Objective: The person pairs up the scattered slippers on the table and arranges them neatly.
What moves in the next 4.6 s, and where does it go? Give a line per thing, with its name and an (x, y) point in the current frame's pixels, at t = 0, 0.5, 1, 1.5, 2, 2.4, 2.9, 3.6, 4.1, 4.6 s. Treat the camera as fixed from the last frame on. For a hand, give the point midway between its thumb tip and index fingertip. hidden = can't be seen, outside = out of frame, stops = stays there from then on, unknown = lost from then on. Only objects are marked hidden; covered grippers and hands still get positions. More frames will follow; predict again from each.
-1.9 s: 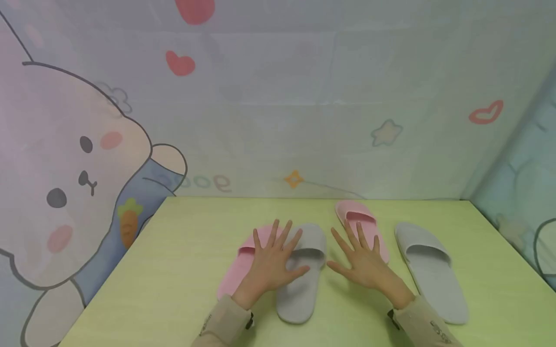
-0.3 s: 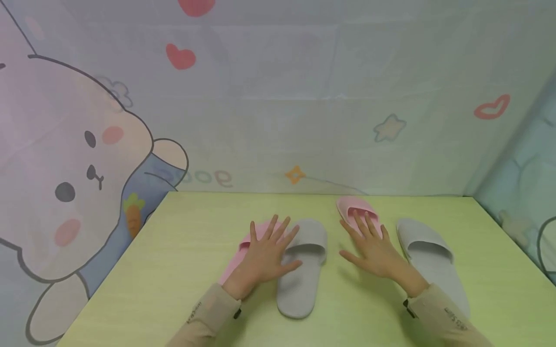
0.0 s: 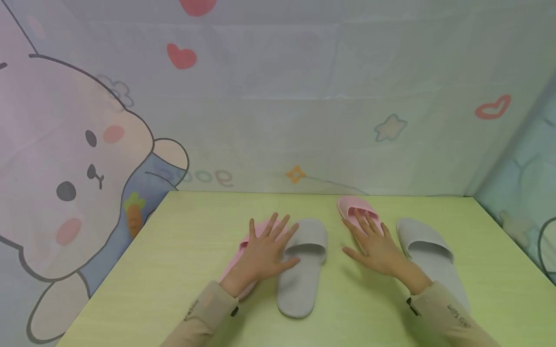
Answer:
pink slipper: (364, 226) (364, 226) (364, 226) (364, 226) (364, 226) (364, 226) (364, 226) (367, 228) (368, 232) (370, 241)
right hand: (338, 229) (344, 223) (346, 217) (350, 208) (354, 201) (353, 199) (349, 200) (344, 207) (344, 211) (345, 217)

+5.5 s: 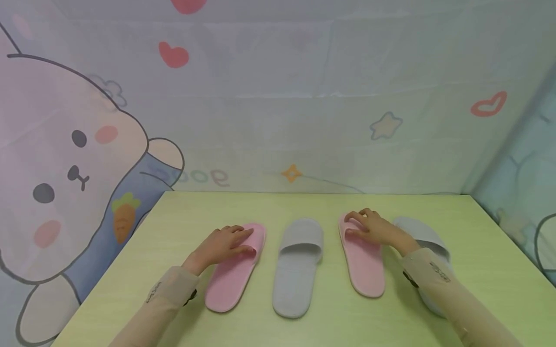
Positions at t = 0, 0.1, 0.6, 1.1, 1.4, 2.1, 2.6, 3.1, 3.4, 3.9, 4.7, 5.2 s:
pink slipper: (235, 268) (234, 268) (231, 269) (228, 272) (224, 273) (221, 273) (219, 273) stops
pink slipper: (362, 255) (362, 256) (359, 256) (346, 254) (333, 252) (297, 253) (275, 255) (265, 262) (259, 267) stops
left hand: (253, 236) (252, 236) (247, 237) (240, 238) (236, 239) (233, 239) (232, 240) (232, 239) (230, 237) (229, 237) (218, 255) (219, 287)
right hand: (341, 224) (341, 224) (340, 221) (328, 219) (317, 217) (282, 215) (261, 217) (250, 224) (244, 229) (243, 233) (250, 253) (250, 289)

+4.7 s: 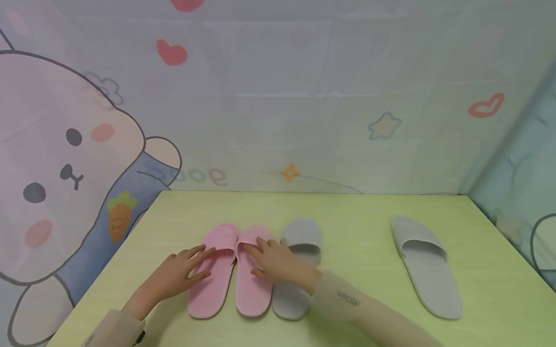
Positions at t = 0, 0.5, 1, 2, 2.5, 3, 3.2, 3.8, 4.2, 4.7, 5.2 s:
pink slipper: (213, 272) (213, 272) (215, 271) (223, 261) (233, 252) stops
pink slipper: (255, 271) (255, 271) (255, 271) (263, 261) (272, 251) stops
left hand: (215, 256) (216, 288) (216, 295) (225, 283) (233, 272) (234, 270) (234, 270) (246, 271) (263, 276) (285, 284) (302, 286)
right hand: (248, 253) (248, 290) (250, 297) (257, 284) (266, 273) (273, 269) (279, 269) (310, 269) (327, 268) (351, 273) (372, 276)

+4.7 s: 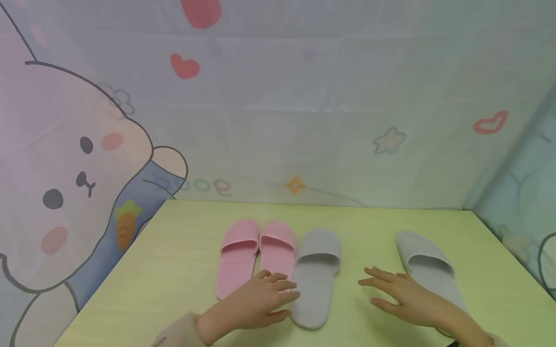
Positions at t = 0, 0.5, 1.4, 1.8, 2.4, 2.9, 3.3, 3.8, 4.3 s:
gray slipper: (316, 278) (316, 278) (316, 278) (316, 275) (317, 275) (318, 275) (317, 270) (317, 267) (318, 265)
gray slipper: (434, 281) (434, 281) (434, 281) (433, 282) (432, 283) (421, 284) (406, 282) (382, 276) (371, 271)
left hand: (291, 296) (309, 299) (309, 314) (306, 316) (306, 313) (309, 313) (313, 308) (313, 304) (315, 301)
right hand: (358, 286) (379, 290) (414, 296) (422, 302) (420, 308) (407, 308) (393, 307) (370, 300) (359, 293)

